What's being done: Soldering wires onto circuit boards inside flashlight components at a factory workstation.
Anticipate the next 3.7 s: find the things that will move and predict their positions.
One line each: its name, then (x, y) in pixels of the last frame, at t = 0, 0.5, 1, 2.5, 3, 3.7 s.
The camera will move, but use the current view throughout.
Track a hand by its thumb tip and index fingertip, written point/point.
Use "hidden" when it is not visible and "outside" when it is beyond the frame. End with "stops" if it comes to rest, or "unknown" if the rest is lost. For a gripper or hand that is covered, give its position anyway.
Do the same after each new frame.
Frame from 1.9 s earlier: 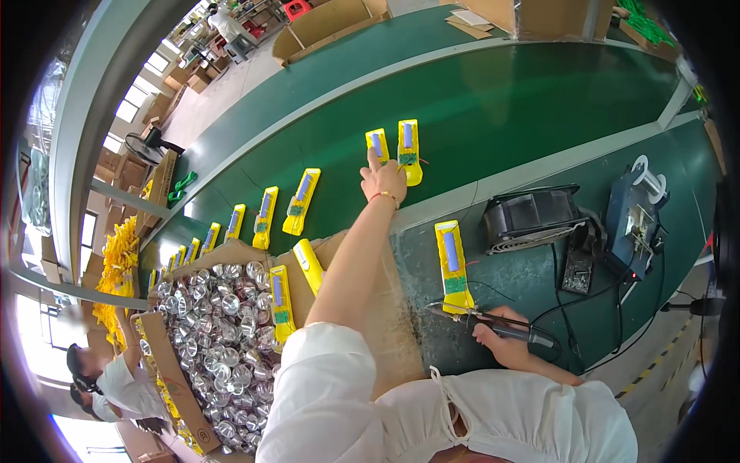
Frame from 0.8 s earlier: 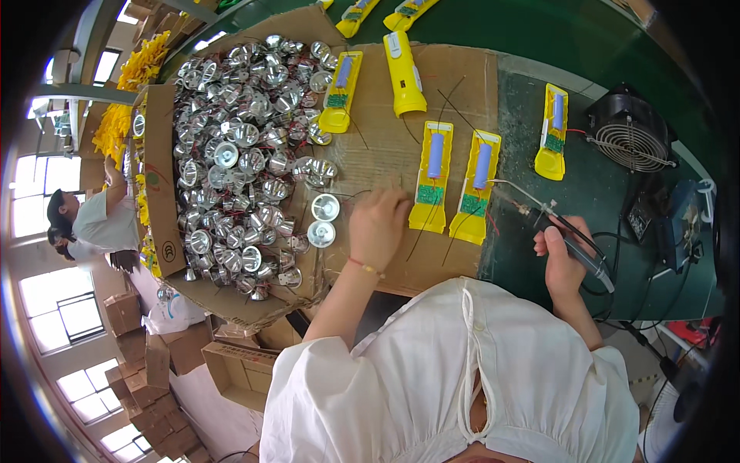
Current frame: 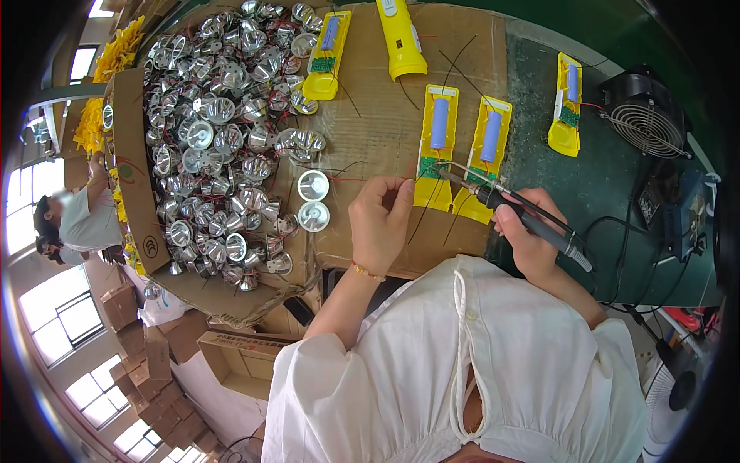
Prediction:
soldering iron: (526, 218) (528, 215) (532, 220) (564, 243) (560, 237) (570, 236)
silver reflector with wires: (312, 185) (312, 185) (312, 185) (380, 232) hidden hidden
left hand: (409, 183)/(404, 186) (410, 184)/(405, 187) (417, 185)/(414, 182) (384, 188)/(383, 187) (459, 187)/(455, 190) (461, 186)/(455, 190)
right hand: (499, 207)/(506, 200) (505, 205)/(507, 198) (511, 210)/(514, 200) (546, 233)/(548, 224) (537, 226)/(540, 216) (549, 221)/(551, 211)

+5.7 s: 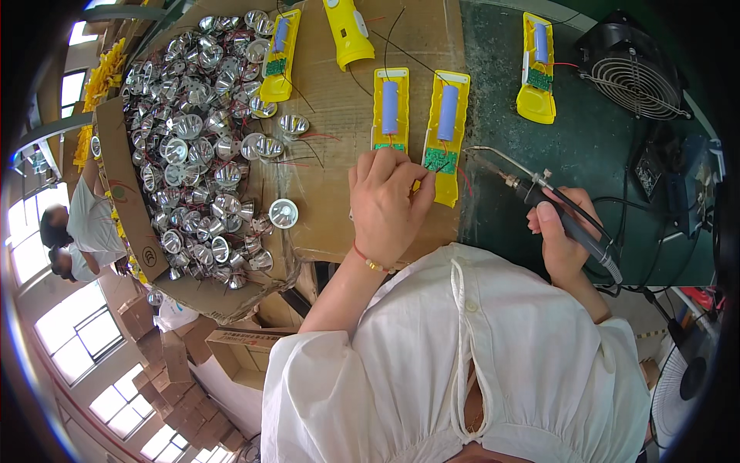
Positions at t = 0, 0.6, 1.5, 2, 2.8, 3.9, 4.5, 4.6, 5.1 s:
soldering iron: (560, 219) (591, 190) (577, 158) (560, 179) (564, 171) (570, 181) (580, 179) (577, 187) (501, 212)
yellow flashlight half-shell: (391, 125) (398, 124) (139, 250) hidden hidden hidden hidden hidden hidden
yellow flashlight half-shell: (445, 137) (447, 129) (137, 243) hidden hidden hidden hidden hidden hidden
yellow flashlight half-shell: (348, 29) (348, 29) (348, 29) (348, 29) (324, 11) (311, 43) stops
yellow flashlight half-shell: hidden outside outside outside outside outside (378, 139) stops
yellow flashlight half-shell: hidden outside outside outside outside outside (426, 123) stops
silver reflector with wires: (351, 216) (351, 216) (165, 263) hidden hidden hidden hidden hidden hidden
silver reflector with wires: (294, 124) (294, 124) (294, 124) (294, 124) (294, 124) (294, 124) (294, 124) (294, 124) (343, 204)
left hand: (426, 175)/(423, 175) (455, 126)/(428, 68) (116, 233)/(115, 246) (104, 197)/(92, 214) (330, 15)/outside (414, 8)/(410, 10) (295, 165)/(292, 134) (315, 151)/(319, 122) (371, 187)/(367, 186)
right hand: (540, 202)/(546, 190) (578, 174)/(577, 169) (551, 131)/(550, 133) (531, 153)/(535, 152) (537, 154)/(542, 152) (539, 160)/(545, 156) (562, 160)/(564, 153) (558, 168)/(559, 160) (466, 205)/(476, 190)

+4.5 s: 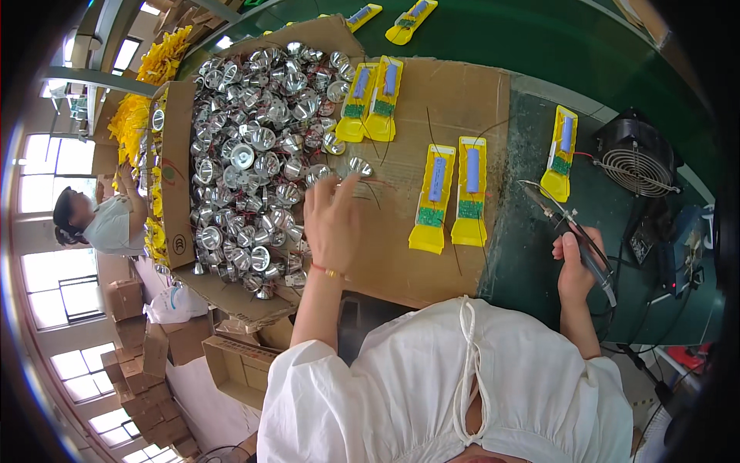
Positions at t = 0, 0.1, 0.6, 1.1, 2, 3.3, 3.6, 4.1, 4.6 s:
soldering iron: (580, 247) (577, 253) (516, 268) (511, 271) (521, 269) (535, 267) (548, 270) (545, 265) (543, 264)
silver reflector with wires: (360, 167) (360, 167) (388, 246) (414, 267) hidden (404, 260) (404, 260) hidden hidden
silver reflector with wires: (332, 184) (332, 184) (332, 184) (332, 184) (332, 184) (343, 212) hidden hidden hidden
left hand: (351, 204)/(356, 176) (370, 195)/(380, 172) (412, 236)/(408, 234) (421, 231)/(417, 232) (426, 240)/(423, 235) (358, 207)/(352, 199) (353, 199)/(347, 195) (455, 223)/(448, 225) (457, 220)/(449, 226)
right hand: (568, 231)/(571, 225) (564, 237)/(566, 231) (490, 260)/(499, 249) (485, 262)/(494, 254) (500, 259)/(506, 251) (514, 252)/(517, 243) (529, 255)/(532, 248) (523, 252)/(528, 245) (518, 248)/(522, 244)

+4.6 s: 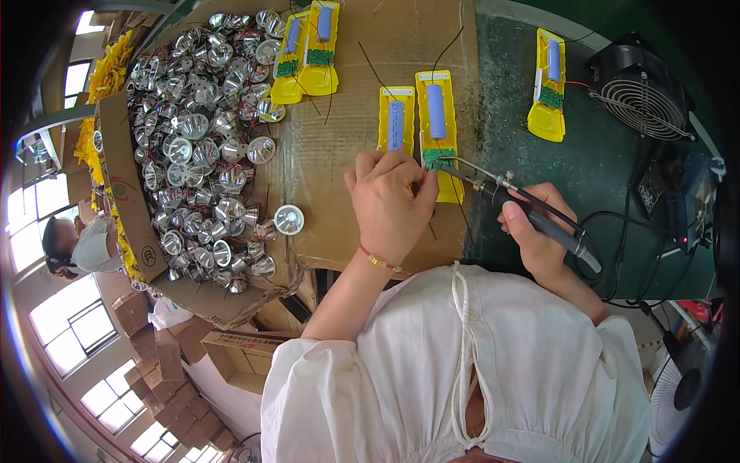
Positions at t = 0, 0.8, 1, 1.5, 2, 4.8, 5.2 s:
soldering iron: (541, 220) (558, 229) (551, 227) (550, 226) (564, 223) (556, 178) (570, 193)
silver reflector with wires: hidden hidden hidden hidden hidden (128, 26) outside
left hand: (430, 173)/(421, 180) (428, 185)/(424, 183) (432, 185)/(427, 183) (434, 181)/(430, 181) (432, 179)/(429, 180) (133, 36)/(119, 25) outside
right hand: (508, 202)/(513, 195) (528, 210)/(532, 200) (521, 210)/(526, 202) (518, 207)/(522, 198) (534, 205)/(536, 194) (524, 155)/(530, 152) (540, 169)/(551, 165)

